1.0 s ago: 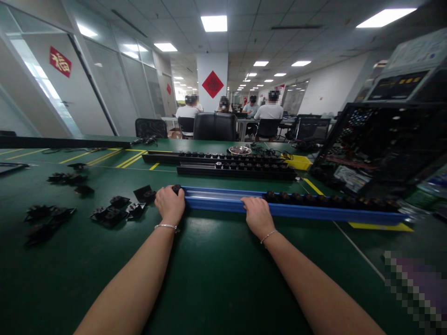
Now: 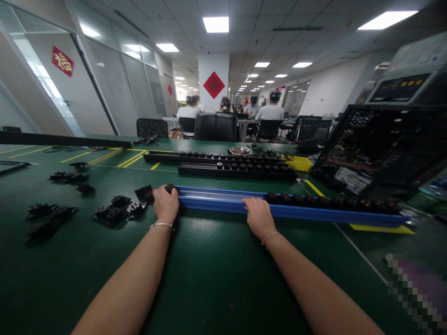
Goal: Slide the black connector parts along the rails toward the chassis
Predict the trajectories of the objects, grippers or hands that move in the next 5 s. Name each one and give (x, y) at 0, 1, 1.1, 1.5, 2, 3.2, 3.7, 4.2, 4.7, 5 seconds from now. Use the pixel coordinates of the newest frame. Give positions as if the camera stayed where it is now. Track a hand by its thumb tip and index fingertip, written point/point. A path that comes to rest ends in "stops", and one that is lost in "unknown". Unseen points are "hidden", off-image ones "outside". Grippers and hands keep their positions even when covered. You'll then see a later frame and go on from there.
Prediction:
black connector part: (169, 188) (155, 188) (151, 189) (140, 190) hidden hidden hidden hidden hidden hidden
black connector part: (271, 198) (271, 198) (271, 198) (271, 198) (271, 198) (271, 197) (267, 197) (262, 196) (258, 196) (254, 196)
left hand: (173, 189)/(168, 187) (160, 188)/(154, 187) (156, 188)/(149, 186) (145, 191)/(136, 187) (144, 196)/(140, 191) (207, 195)/(207, 189) unknown
right hand: (247, 207)/(241, 203) (247, 207)/(241, 203) (247, 207)/(241, 203) (247, 207)/(241, 203) (247, 207)/(241, 202) (270, 197)/(274, 194) (265, 198)/(268, 193) (259, 197)/(263, 192) (256, 198)/(258, 192) (254, 198)/(255, 192)

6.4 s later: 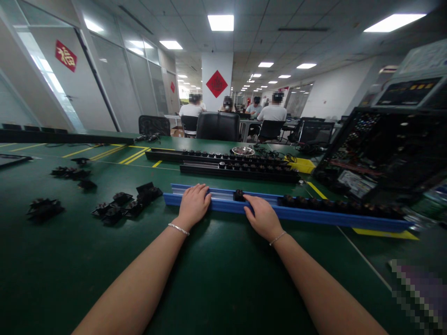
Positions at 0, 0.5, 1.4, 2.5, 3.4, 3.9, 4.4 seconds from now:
black connector part: (239, 195) (234, 195) (226, 193) (217, 192) (209, 191) (206, 190) (202, 190)
left hand: (210, 195)/(209, 188) (219, 200)/(219, 189) (229, 210)/(233, 195) (227, 204)/(225, 194) (217, 196)/(216, 194) (214, 196)/(213, 193) (209, 195)/(209, 193)
right hand: (246, 207)/(243, 197) (243, 210)/(239, 196) (238, 212)/(233, 196) (244, 206)/(243, 203) stops

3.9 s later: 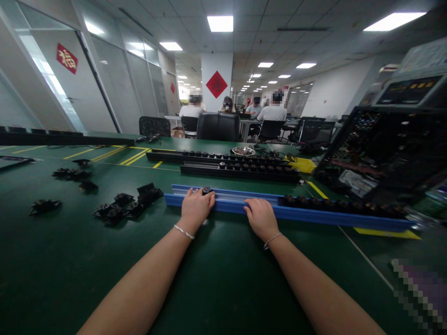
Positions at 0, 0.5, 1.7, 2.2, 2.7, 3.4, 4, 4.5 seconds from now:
black connector part: (207, 191) (203, 191) (194, 189) (188, 189) (184, 188) (177, 187) (171, 187) (168, 187)
left hand: (214, 196)/(213, 194) (210, 195)/(210, 193) (201, 193)/(201, 194) (194, 193)/(196, 194) (189, 191)/(191, 193) (183, 189)/(184, 194) (177, 188)/(179, 190) (174, 187)/(176, 189)

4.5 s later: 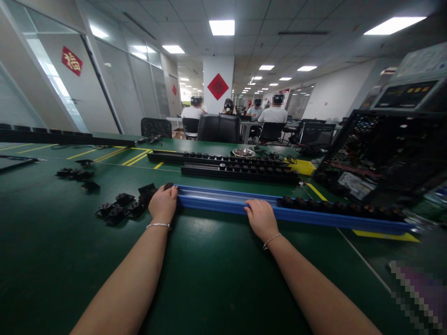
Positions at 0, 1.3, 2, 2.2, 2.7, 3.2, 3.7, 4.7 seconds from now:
black connector part: (168, 187) (137, 195) hidden hidden hidden hidden hidden hidden
black connector part: (283, 202) (283, 202) (286, 199) (285, 199) (278, 199) (274, 200) (267, 199) (254, 198)
left hand: (174, 187)/(176, 190) (152, 191)/(143, 190) (209, 200)/(210, 194) (210, 200)/(208, 200) stops
right hand: (246, 207)/(245, 205) (246, 207)/(245, 205) (282, 198)/(283, 195) (283, 199)/(285, 197) (274, 198)/(277, 196) (270, 198)/(272, 195) (263, 198)/(266, 196) (260, 199)/(261, 202)

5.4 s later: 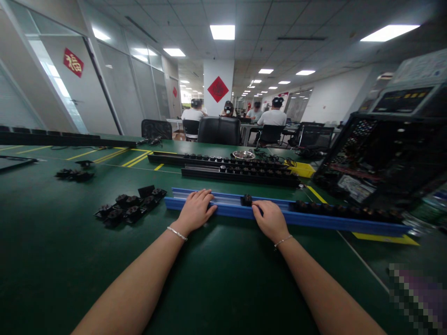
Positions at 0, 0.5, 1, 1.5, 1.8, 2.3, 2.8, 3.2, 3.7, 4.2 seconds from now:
black connector part: (247, 200) (241, 199) (235, 199) (229, 198) (227, 198) (224, 198) (220, 197) (213, 196) (206, 195) (201, 193)
left hand: (216, 206)/(214, 199) (220, 211)/(221, 201) (224, 216)/(232, 200) (227, 217)/(235, 200) (227, 216)/(235, 199) (225, 213)/(231, 200) (229, 213)/(227, 197) (225, 204)/(221, 197) (216, 200)/(213, 197) (211, 198)/(208, 198)
right hand: (254, 206)/(251, 206) (250, 208)/(245, 206) (244, 212)/(238, 205) (240, 215)/(234, 204) stops

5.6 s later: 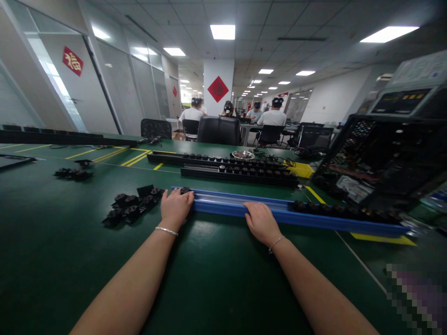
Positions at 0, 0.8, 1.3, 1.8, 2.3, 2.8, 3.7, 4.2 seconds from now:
black connector part: (185, 191) (177, 190) (174, 189) (171, 189) (168, 188) (155, 188) hidden hidden
left hand: (191, 195)/(192, 196) (184, 192)/(182, 197) (181, 190)/(179, 197) (179, 191)/(177, 196) (174, 189)/(174, 194) (161, 187)/(154, 187) (162, 188)/(153, 183) (209, 202)/(209, 195)
right hand: (247, 213)/(242, 205) (248, 212)/(246, 207) (249, 211)/(246, 208) (250, 211)/(246, 208) (250, 211)/(246, 208) (250, 211)/(246, 209) (254, 207)/(253, 207) (294, 204)/(299, 200)

